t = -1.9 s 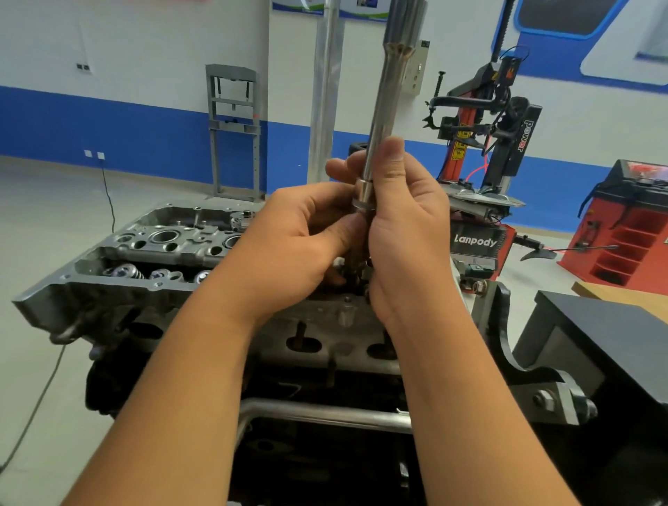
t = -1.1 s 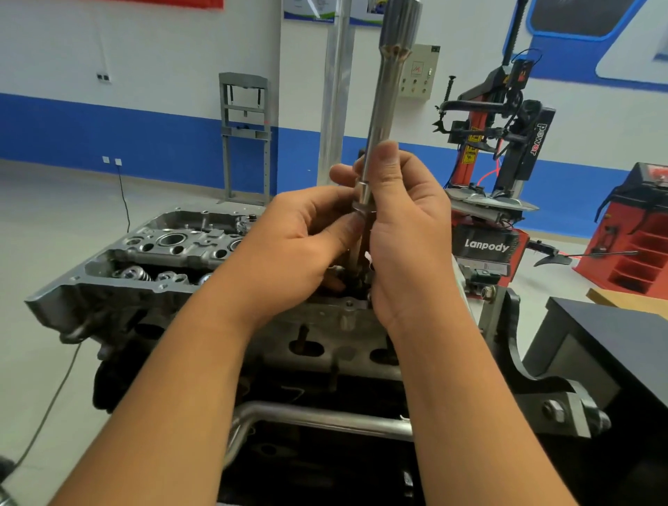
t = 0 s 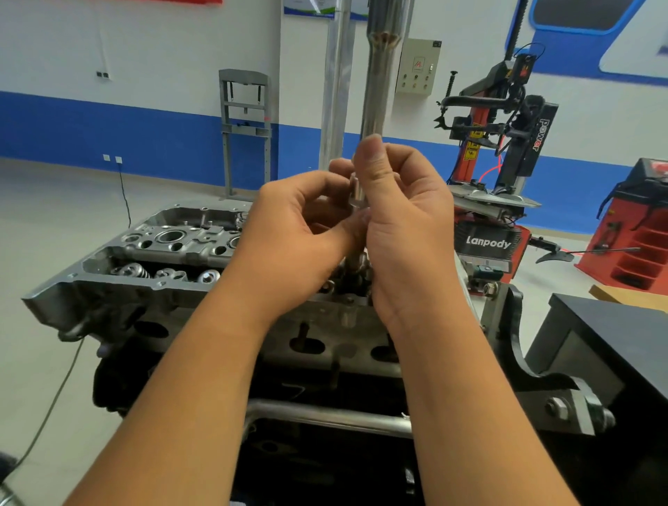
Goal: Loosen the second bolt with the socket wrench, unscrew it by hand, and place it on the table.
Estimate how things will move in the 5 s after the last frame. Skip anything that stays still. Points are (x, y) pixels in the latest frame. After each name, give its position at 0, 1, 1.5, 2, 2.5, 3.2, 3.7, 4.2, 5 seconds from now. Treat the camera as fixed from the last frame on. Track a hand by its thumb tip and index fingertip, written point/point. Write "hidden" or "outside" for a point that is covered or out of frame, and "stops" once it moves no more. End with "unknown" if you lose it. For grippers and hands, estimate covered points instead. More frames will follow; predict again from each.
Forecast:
left hand: (370, 209)/(374, 197) (367, 206)/(380, 195) (379, 217)/(382, 191) (372, 207)/(388, 196) (363, 207)/(387, 194) (374, 215)/(364, 198) (368, 211)/(383, 191) (374, 231)/(384, 192) (369, 232)/(381, 199)
right hand: (363, 144)/(355, 165) (377, 138)/(353, 160) (371, 140)/(361, 165) (377, 135)/(356, 163) (391, 137)/(353, 163) (365, 138)/(362, 160) (382, 142)/(355, 163) (379, 140)/(353, 161) (373, 146)/(345, 166)

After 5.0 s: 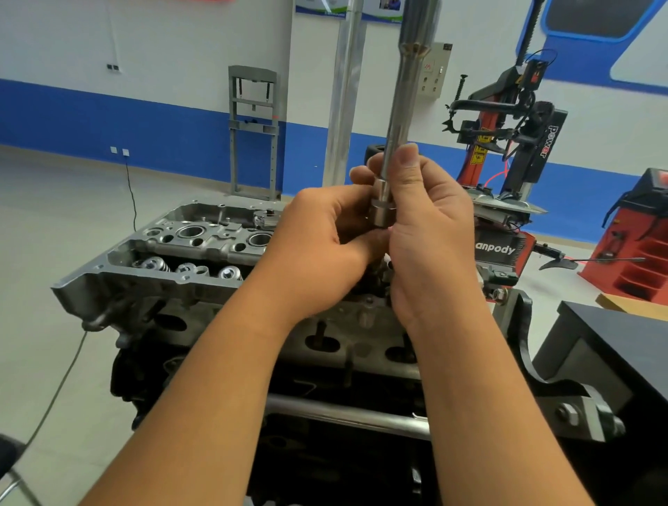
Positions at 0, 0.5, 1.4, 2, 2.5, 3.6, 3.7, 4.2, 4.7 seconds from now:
left hand: (391, 234)/(404, 202) (388, 243)/(404, 204) (396, 205)/(410, 187) (400, 211)/(400, 201) (397, 213)/(397, 199) (400, 217)/(401, 197) (395, 221)/(392, 200) (400, 219)/(399, 194) (399, 213)/(401, 191)
right hand: (399, 151)/(370, 170) (406, 146)/(373, 168) (409, 141)/(375, 171) (401, 140)/(382, 165) (391, 143)/(383, 164) (407, 138)/(382, 159) (393, 142)/(385, 163) (394, 140)/(385, 164) (406, 139)/(381, 163)

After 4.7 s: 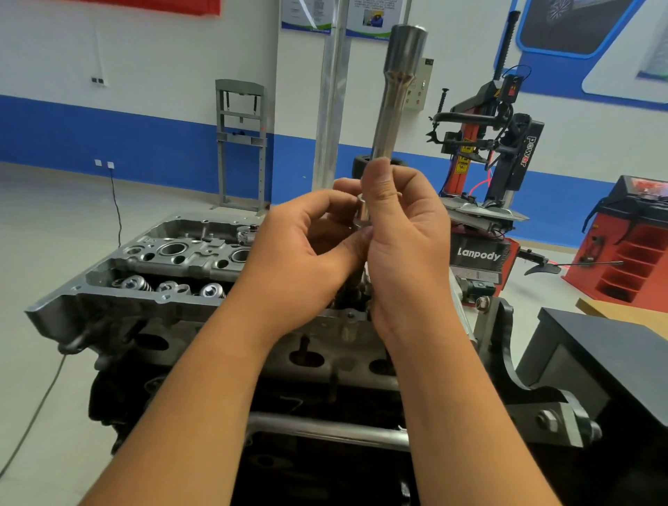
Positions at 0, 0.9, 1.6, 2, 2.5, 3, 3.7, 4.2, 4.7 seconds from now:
left hand: (375, 229)/(377, 208) (370, 230)/(381, 208) (360, 228)/(379, 204) (357, 231)/(373, 209) (355, 229)/(385, 200) (366, 239)/(374, 209) (364, 260)/(377, 221) (368, 236)/(367, 223) (374, 229)/(374, 217)
right hand: (378, 159)/(357, 181) (382, 160)/(359, 182) (380, 158)/(362, 185) (356, 170)/(359, 190) (340, 192)/(363, 198) (341, 196)/(344, 191) (338, 182)/(358, 197) (364, 166)/(363, 183) (376, 162)/(352, 181)

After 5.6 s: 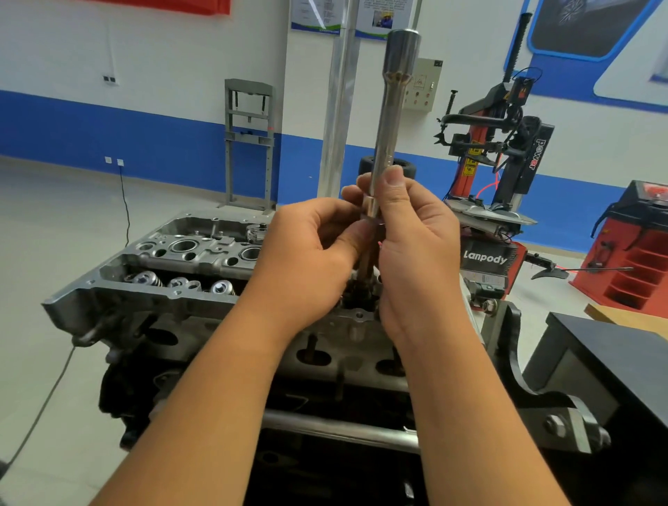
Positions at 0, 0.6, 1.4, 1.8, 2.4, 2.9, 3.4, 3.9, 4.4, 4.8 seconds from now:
left hand: (369, 223)/(380, 213) (382, 233)/(376, 217) (376, 226)/(388, 213) (372, 220)/(390, 208) (384, 232)/(376, 218) (390, 228)/(378, 218) (393, 229)/(386, 211) (387, 225)/(389, 211) (387, 224)/(395, 206) (384, 231)/(378, 215)
right hand: (384, 167)/(360, 186) (369, 174)/(377, 187) (381, 167)/(363, 184) (386, 169)/(362, 188) (377, 168)/(373, 184) (382, 162)/(372, 183) (393, 163)/(369, 184) (397, 161)/(368, 183) (388, 163)/(371, 182) (373, 169)/(376, 183)

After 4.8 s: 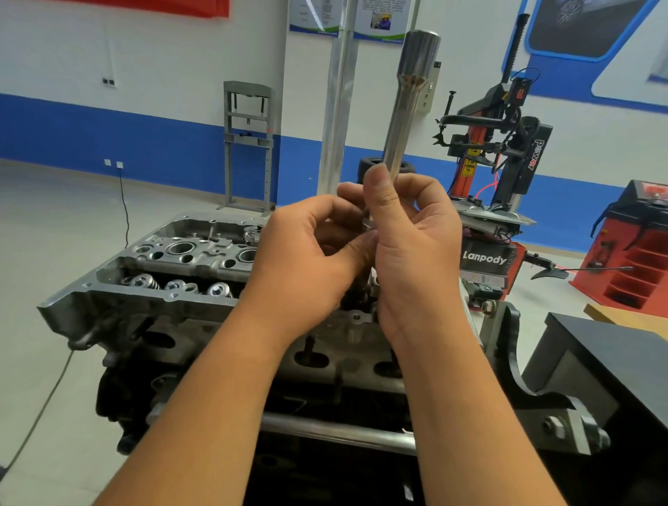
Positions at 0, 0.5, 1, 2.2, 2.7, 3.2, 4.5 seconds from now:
left hand: (380, 232)/(375, 216) (386, 254)/(371, 227) (381, 261)/(379, 222) (372, 257)/(380, 237) (373, 258)/(384, 237) (375, 259)/(379, 233) (374, 246)/(387, 225)
right hand: (369, 171)/(373, 185) (376, 168)/(366, 185) (371, 170)/(367, 187) (360, 174)/(375, 184) (364, 174)/(359, 187) (339, 188)/(365, 193) (377, 163)/(362, 186)

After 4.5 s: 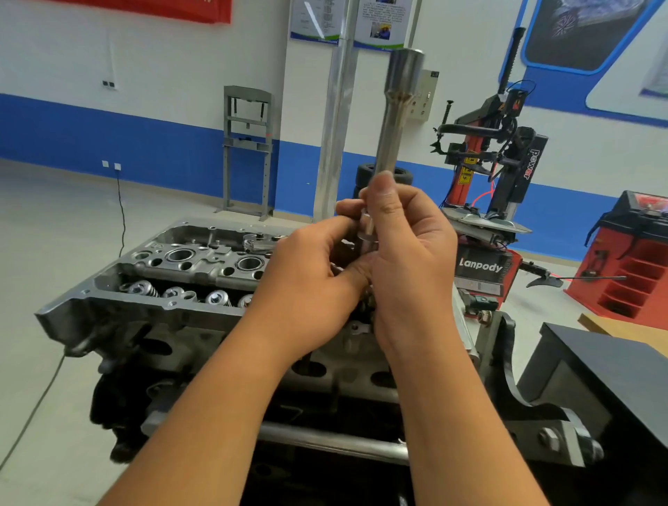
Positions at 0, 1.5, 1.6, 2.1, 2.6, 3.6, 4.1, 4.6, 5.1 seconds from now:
left hand: (372, 257)/(385, 236) (379, 253)/(384, 227) (378, 259)/(382, 231) (378, 251)/(381, 232) (374, 251)/(386, 219) (374, 240)/(391, 223) (370, 239)/(395, 214) (383, 246)/(382, 226) (373, 246)/(387, 223)
right hand: (377, 176)/(361, 198) (376, 176)/(364, 193) (369, 179)/(369, 199) (384, 177)/(369, 197) (365, 184)/(363, 203) (389, 178)/(357, 197) (377, 182)/(367, 196) (380, 183)/(365, 201) (390, 180)/(363, 200)

